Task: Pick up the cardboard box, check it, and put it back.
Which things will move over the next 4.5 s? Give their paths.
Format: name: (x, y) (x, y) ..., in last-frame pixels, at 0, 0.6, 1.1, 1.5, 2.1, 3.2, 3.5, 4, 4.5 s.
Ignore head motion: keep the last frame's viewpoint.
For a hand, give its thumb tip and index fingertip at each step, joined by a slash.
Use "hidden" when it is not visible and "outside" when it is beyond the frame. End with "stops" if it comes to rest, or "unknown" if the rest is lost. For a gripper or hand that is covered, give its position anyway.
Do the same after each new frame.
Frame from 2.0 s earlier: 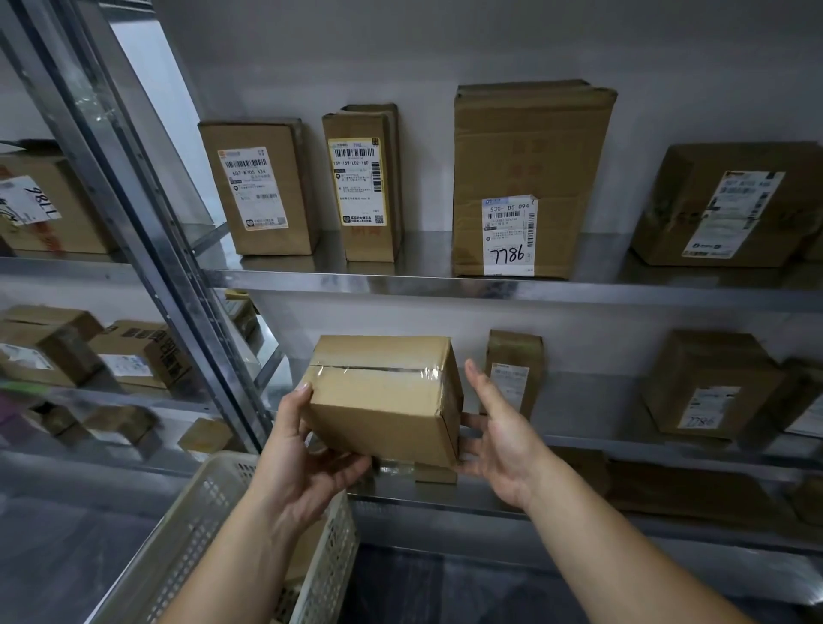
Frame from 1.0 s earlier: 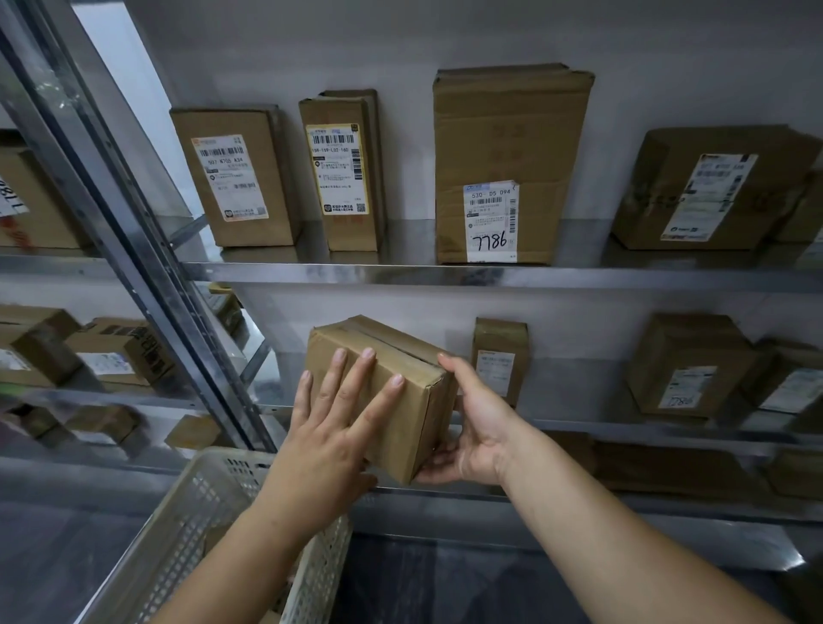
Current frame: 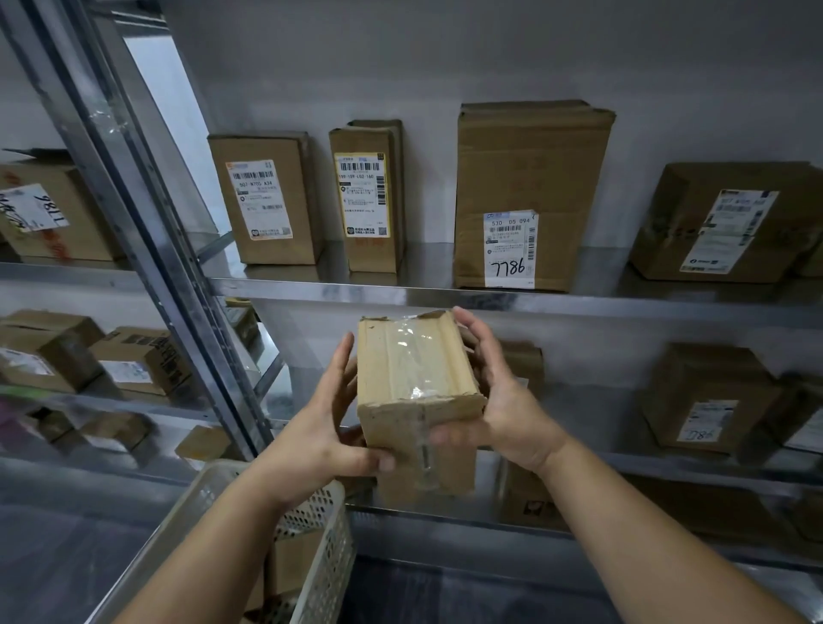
cardboard box with white shipping label: (418, 401) (390, 392) (412, 397) (420, 405) (433, 452) (377, 406) (375, 378) (395, 368) (399, 369)
left hand: (404, 469)/(360, 329) (431, 412)/(347, 338) (358, 403)/(350, 377) (368, 399)/(334, 366) (403, 468)/(386, 385) (361, 408)/(331, 372) (355, 363)/(354, 362) (368, 353)/(374, 356) (370, 363)/(376, 360)
right hand: (428, 440)/(448, 313) (385, 450)/(406, 338) (482, 368)/(481, 359) (471, 385)/(459, 381) (439, 395)/(413, 340) (389, 374)/(406, 375) (381, 344)/(402, 357) (405, 332)/(413, 357) (405, 343)/(417, 364)

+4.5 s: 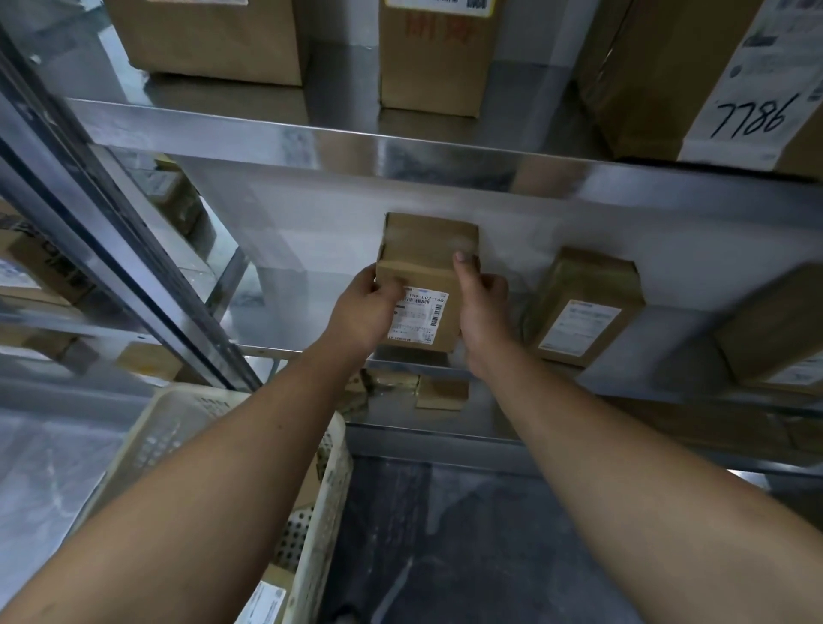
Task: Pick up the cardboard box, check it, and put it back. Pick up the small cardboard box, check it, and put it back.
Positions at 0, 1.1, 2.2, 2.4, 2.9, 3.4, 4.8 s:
cardboard box with white shipping label: (424, 283) (451, 419) stops
small cardboard box with cartoon print: (354, 391) (354, 391) (368, 409) (387, 417) (401, 424) (416, 465) (448, 455)
left hand: (394, 281)/(400, 274) (377, 386)/(380, 390) (364, 374)/(357, 386) (377, 386)/(369, 392) (390, 410)/(373, 402) (395, 440)/(388, 444) (443, 500)/(431, 428)
right hand: (454, 252)/(463, 282) (406, 388)/(403, 394) (393, 385)/(389, 380) (410, 401)/(406, 392) (422, 418)/(418, 407) (445, 466)/(441, 438) (465, 454)/(460, 422)

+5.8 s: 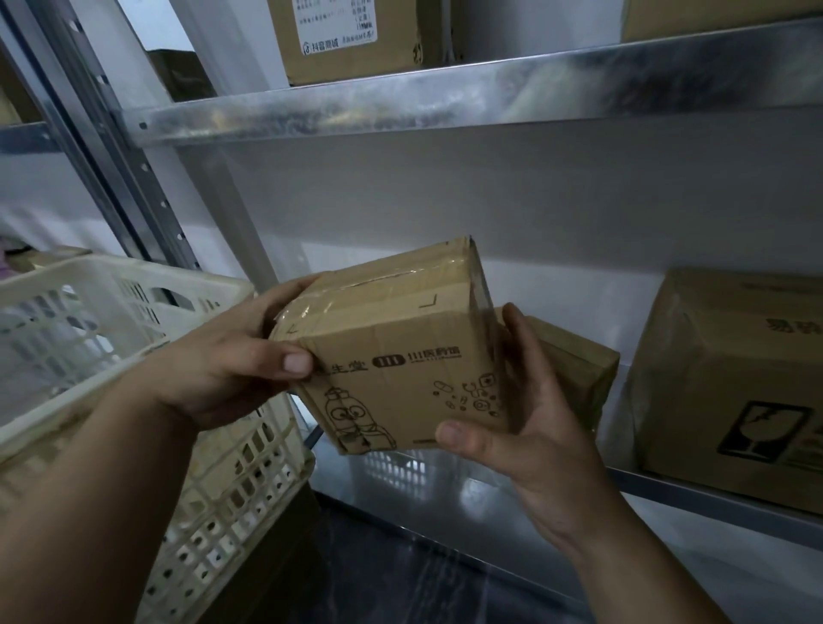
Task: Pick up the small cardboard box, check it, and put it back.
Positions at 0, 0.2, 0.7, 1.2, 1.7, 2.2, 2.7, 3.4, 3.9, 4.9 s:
small cardboard box with cartoon print: (396, 350) (408, 353) (415, 375) (411, 367) (382, 416) (418, 440) (401, 410) (385, 452) (380, 458) (420, 436)
left hand: (306, 370)/(366, 293) (320, 396)/(360, 297) (350, 419)/(358, 251) (421, 386)/(382, 257) (402, 390)/(322, 349) (386, 469)/(354, 352) (397, 412)/(323, 333) (382, 403)/(346, 354) (366, 400)/(350, 360) (344, 379)/(338, 350)
right hand: (430, 454)/(504, 306) (443, 436)/(501, 310) (422, 455)/(476, 316) (407, 447)/(496, 309) (378, 506)/(439, 369) (467, 469)/(447, 388) (388, 486)/(482, 343) (430, 461)/(443, 375) (436, 463)/(433, 387) (465, 459)/(465, 372)

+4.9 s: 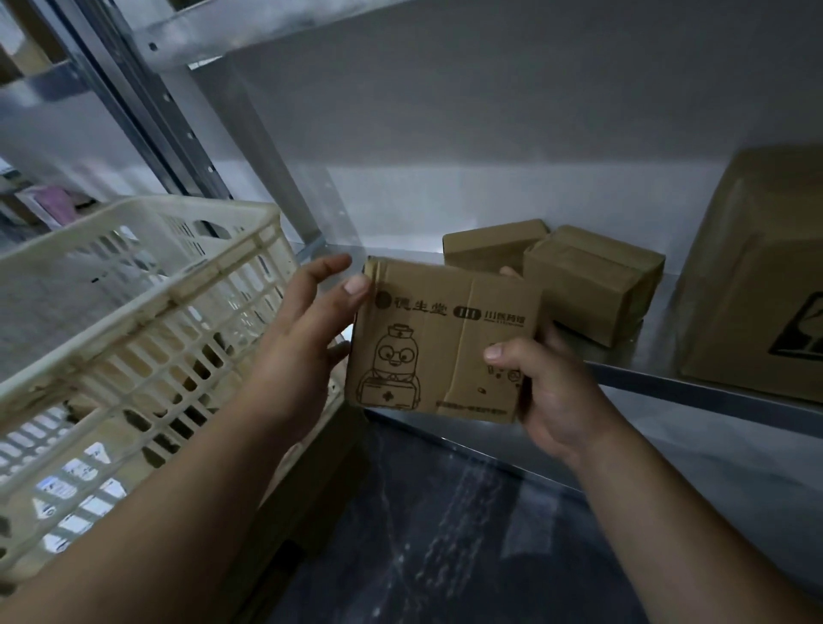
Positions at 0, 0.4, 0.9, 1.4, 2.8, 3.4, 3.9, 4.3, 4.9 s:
small cardboard box with cartoon print: (442, 340) (448, 349) (442, 344) (416, 327) (413, 357) (432, 341) (438, 337) (417, 301) (423, 352)
left hand: (362, 282)/(360, 262) (372, 299)/(374, 275) (369, 283)/(371, 286) (377, 261)/(340, 240) (380, 268)/(405, 315) (411, 361)/(363, 240) (395, 422)/(400, 258) (432, 353)/(325, 231) (387, 332)/(371, 264)
right hand: (487, 361)/(489, 280) (495, 356)/(486, 282) (489, 348)/(467, 315) (454, 332)/(503, 265) (464, 427)/(492, 272) (481, 328)/(482, 282) (461, 390)/(487, 281) (427, 374)/(501, 269) (482, 381)/(472, 288)

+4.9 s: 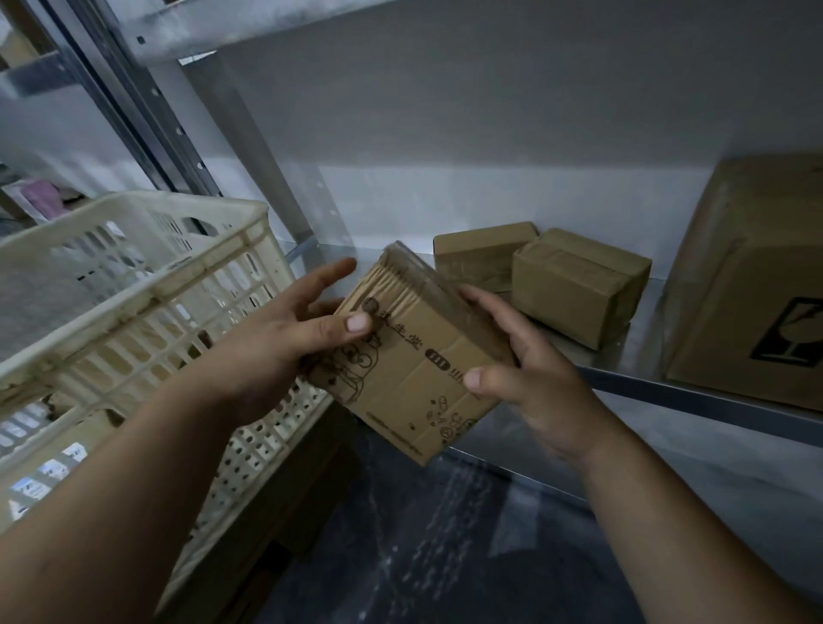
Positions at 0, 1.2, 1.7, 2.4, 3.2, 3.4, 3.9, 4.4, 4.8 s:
small cardboard box with cartoon print: (409, 352) (411, 311) (412, 296) (393, 279) (373, 183) (371, 201) (352, 210) (352, 213) (337, 237)
left hand: (371, 331)/(360, 264) (335, 244)/(366, 278) (377, 343)/(332, 229) (370, 322)/(312, 202) (296, 145)/(327, 157) (306, 158)/(308, 171) (301, 195)/(293, 203) (302, 199)/(314, 205) (374, 210)/(335, 170)
right hand: (467, 382)/(460, 289) (482, 312)/(444, 324) (510, 298)/(435, 325) (402, 255)/(420, 238) (361, 164)/(395, 163) (361, 184)/(382, 184) (333, 198)/(340, 211) (338, 216)/(337, 239) (389, 242)/(384, 242)

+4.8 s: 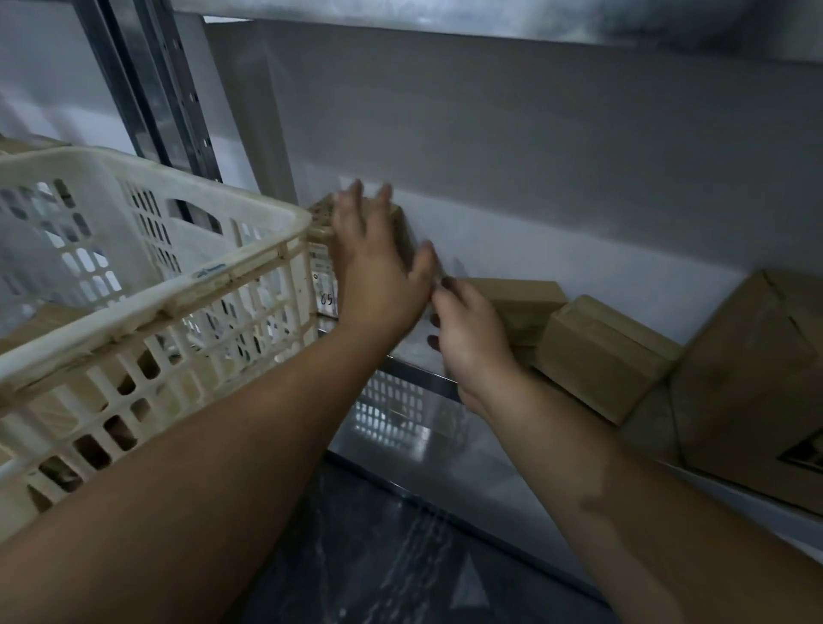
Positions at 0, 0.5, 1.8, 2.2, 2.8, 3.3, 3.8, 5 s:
small flat taped cardboard box: (517, 309) (509, 310) (485, 388) (482, 406) (504, 440) (482, 386) (491, 391) (487, 414)
left hand: (423, 242)/(384, 189) (485, 329)/(476, 272) (449, 375)/(435, 364) (440, 371)/(437, 382) (477, 479)/(486, 402) (482, 390)/(437, 369) (496, 381)/(449, 362) (461, 451)/(454, 364)
right hand: (432, 280)/(422, 278) (578, 368)/(554, 345) (544, 379)/(550, 370) (549, 374)/(542, 368) (503, 467)/(525, 383) (529, 412)/(541, 361) (525, 399)/(527, 377) (495, 448)/(532, 362)

